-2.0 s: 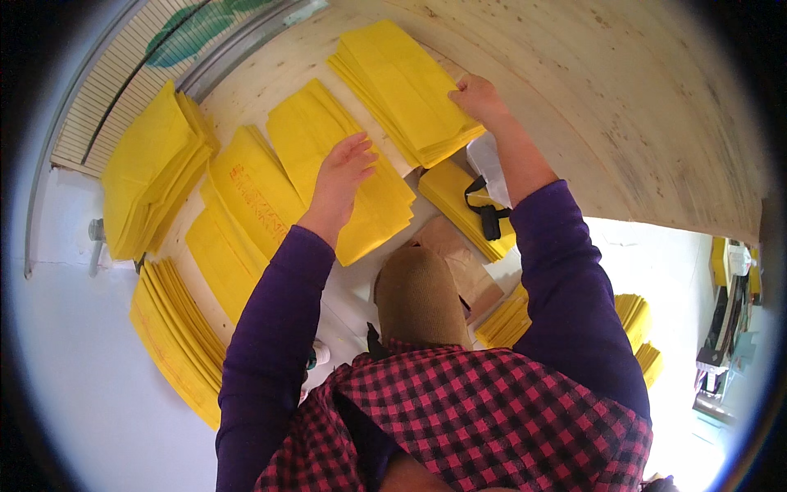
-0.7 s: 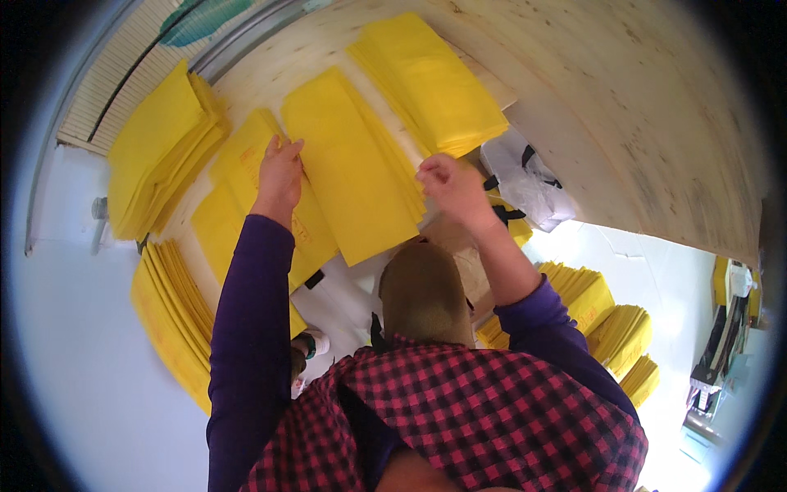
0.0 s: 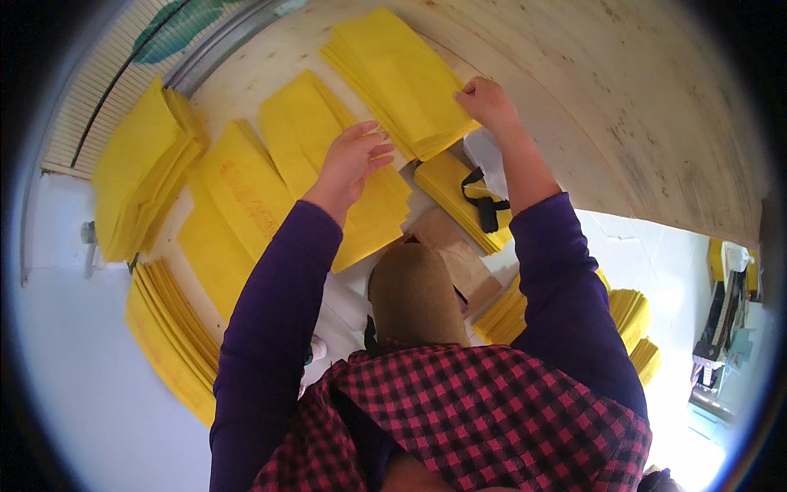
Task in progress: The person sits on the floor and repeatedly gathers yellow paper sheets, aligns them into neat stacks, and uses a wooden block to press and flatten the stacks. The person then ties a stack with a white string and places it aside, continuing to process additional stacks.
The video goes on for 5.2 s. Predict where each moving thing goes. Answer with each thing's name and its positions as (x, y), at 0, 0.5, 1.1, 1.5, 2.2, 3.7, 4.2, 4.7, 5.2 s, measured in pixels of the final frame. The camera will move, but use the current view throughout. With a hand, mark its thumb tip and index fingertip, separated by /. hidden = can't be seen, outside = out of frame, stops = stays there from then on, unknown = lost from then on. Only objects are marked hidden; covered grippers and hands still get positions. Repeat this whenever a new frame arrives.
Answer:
plain yellow paper envelope: (406, 79) (406, 102) (390, 199) (391, 205) (316, 175) (311, 184) stops
plain yellow paper envelope: hidden hidden hidden hidden hidden (411, 83) (422, 121) (392, 226) (350, 231)
left hand: (379, 131)/(380, 125) (371, 131)/(387, 131) (353, 226)/(368, 221) (374, 235)/(378, 212) (319, 218)/(320, 200) (303, 230)/(278, 206) (365, 203)/(374, 188) (370, 238)/(371, 205) (326, 293)/(319, 246)
right hand: (457, 95)/(468, 95) (451, 135)/(448, 142) (422, 254)/(413, 259) (439, 202)/(420, 202) (333, 117)/(321, 113) (455, 87)/(453, 87) (473, 136)/(462, 135) (443, 220)/(417, 213) (390, 165)/(374, 137)

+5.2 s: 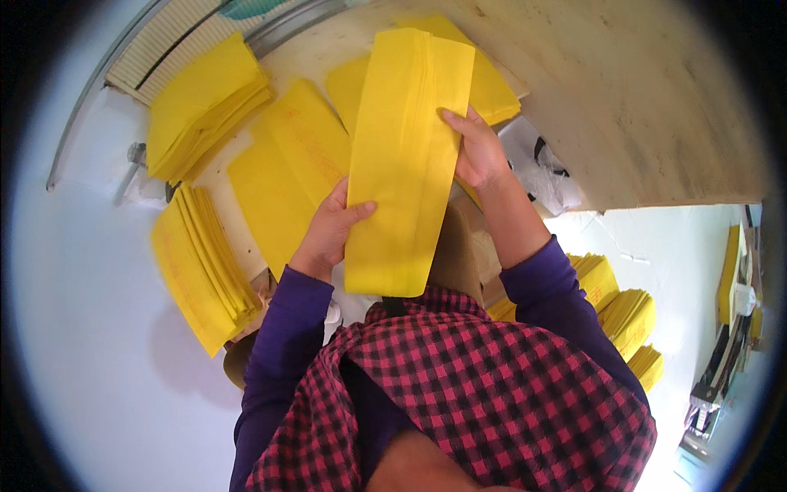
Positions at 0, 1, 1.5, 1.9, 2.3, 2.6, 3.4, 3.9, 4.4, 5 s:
plain yellow paper envelope: (405, 157) (330, 190) (354, 190) (377, 144) (377, 160) stops
single yellow paper envelope: (268, 212) (268, 212) (268, 212) (268, 212) (268, 212) (274, 222) (270, 233) (268, 230) (263, 235) (257, 241)
left hand: (375, 205)/(374, 173) (324, 247)/(324, 222) (343, 222)/(347, 204) (339, 197)/(329, 177) (292, 287)/(283, 285) (295, 266)/(297, 263) (287, 281)/(289, 275) (285, 289)/(287, 283) (270, 299)/(279, 295) (266, 306)/(275, 302)
right hand: (445, 111)/(434, 94) (332, 84)/(325, 78) (363, 132)/(355, 128) (397, 81)/(397, 75) (364, 111)/(364, 96) (339, 237)/(339, 221) (314, 247)/(316, 235) (515, 202)/(513, 199) (477, 269)/(477, 268) (451, 258)/(453, 264)

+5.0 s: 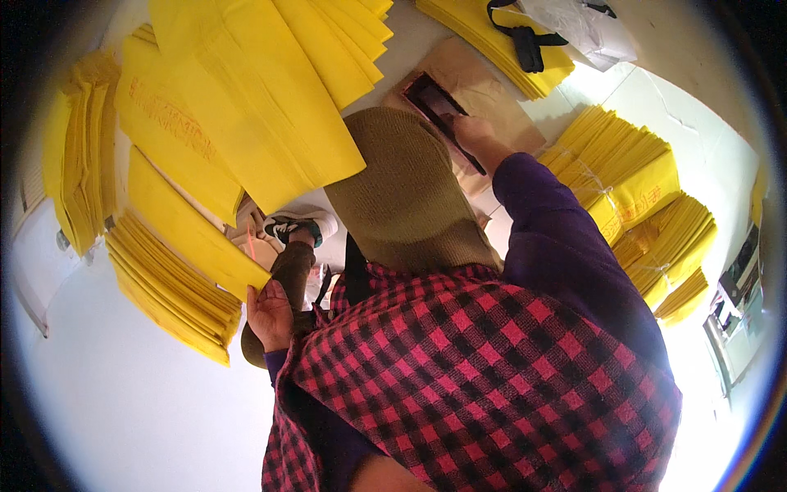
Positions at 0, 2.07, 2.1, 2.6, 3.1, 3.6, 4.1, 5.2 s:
dark wooden stamp block: (448, 123) (158, 237) (163, 232) (188, 215) (189, 211) (197, 205) (199, 200) (556, 115)
left hand: (246, 288)/(252, 278) (252, 254)/(255, 240) (252, 254)/(255, 240) (255, 255)/(257, 240) (255, 259)/(256, 241) (256, 262)/(258, 245) (256, 266)/(258, 253) (255, 271)/(268, 250)
right hand: (453, 120)/(458, 125) (131, 250)/(135, 209) (138, 246)/(142, 206) (168, 226)/(170, 193) (170, 220)/(170, 190) (179, 214)/(181, 186) (180, 208)/(184, 180) (563, 112)/(570, 97)

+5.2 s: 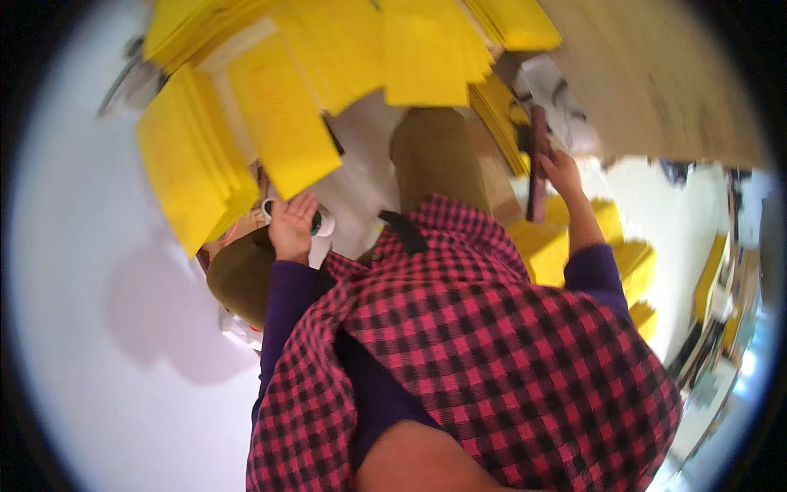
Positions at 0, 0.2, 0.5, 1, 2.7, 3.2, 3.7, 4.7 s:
plain yellow paper envelope: (424, 47) (424, 47) (424, 47) (424, 47) (424, 47) (424, 47) (415, 38) (430, 18)
dark wooden stamp block: (537, 164) (505, 177) (461, 175) (451, 185) hidden hidden hidden hidden
left hand: (273, 198)/(293, 190) (268, 206)/(288, 196) (260, 218)/(281, 209) (257, 230)/(277, 226) unknown
right hand: (543, 158)/(547, 155) (507, 171)/(513, 170) (472, 181)/(472, 181) (455, 181)/(456, 182) unknown

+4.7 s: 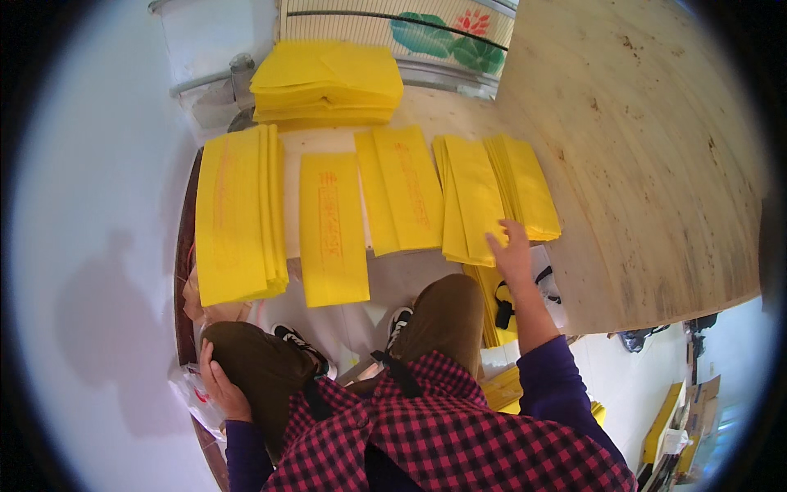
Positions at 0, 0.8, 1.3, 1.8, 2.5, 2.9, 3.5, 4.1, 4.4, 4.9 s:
bunch of red-printed yellow envelopes: (401, 188) (400, 183) (411, 183) (409, 185) (408, 187) (416, 186) (400, 212) (399, 247) (398, 256) (395, 236)
left hand: (212, 363)/(210, 344) (215, 361)/(213, 343) (213, 364)/(211, 345) (343, 313)/(343, 292) (392, 203)/(387, 204) (396, 201)/(391, 199) (380, 227)/(379, 222) (384, 261)/(381, 248) (385, 245)/(385, 235) (388, 250)/(368, 207)
right hand: (486, 238)/(502, 223) (400, 236)/(400, 223) (425, 230)/(427, 236) (418, 236)/(421, 240) (430, 233)/(427, 231) (456, 230)/(447, 234) (436, 234)/(432, 234) (416, 256)/(407, 254) (421, 263)/(408, 259) (435, 242)/(419, 223)

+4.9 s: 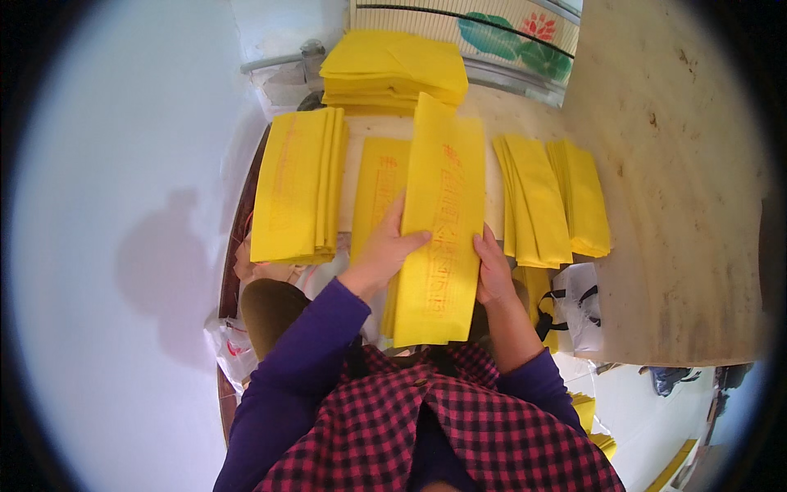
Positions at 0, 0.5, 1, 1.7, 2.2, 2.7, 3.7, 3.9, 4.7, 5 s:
bunch of red-printed yellow envelopes: (440, 224) (338, 211) (253, 206) (234, 239) (239, 239) (251, 229) (287, 224) (285, 223) (264, 224) (275, 223)
left hand: (430, 235)/(418, 193) (315, 229)/(300, 184) (264, 245)/(253, 211) (252, 264)/(260, 239) (249, 266)/(258, 241) (255, 260)/(257, 226) (283, 259)/(270, 223) (284, 258)/(270, 222) (235, 258)/(258, 225) (254, 254)/(279, 232)
right hand: (478, 235)/(467, 216) (381, 219)/(389, 176) (295, 269)/(285, 197) (278, 315)/(269, 244) (292, 301)/(275, 248) (310, 278)/(274, 247) (331, 247)/(326, 228) (323, 261)/(321, 231) (317, 275)/(311, 252) (327, 274)/(318, 247)

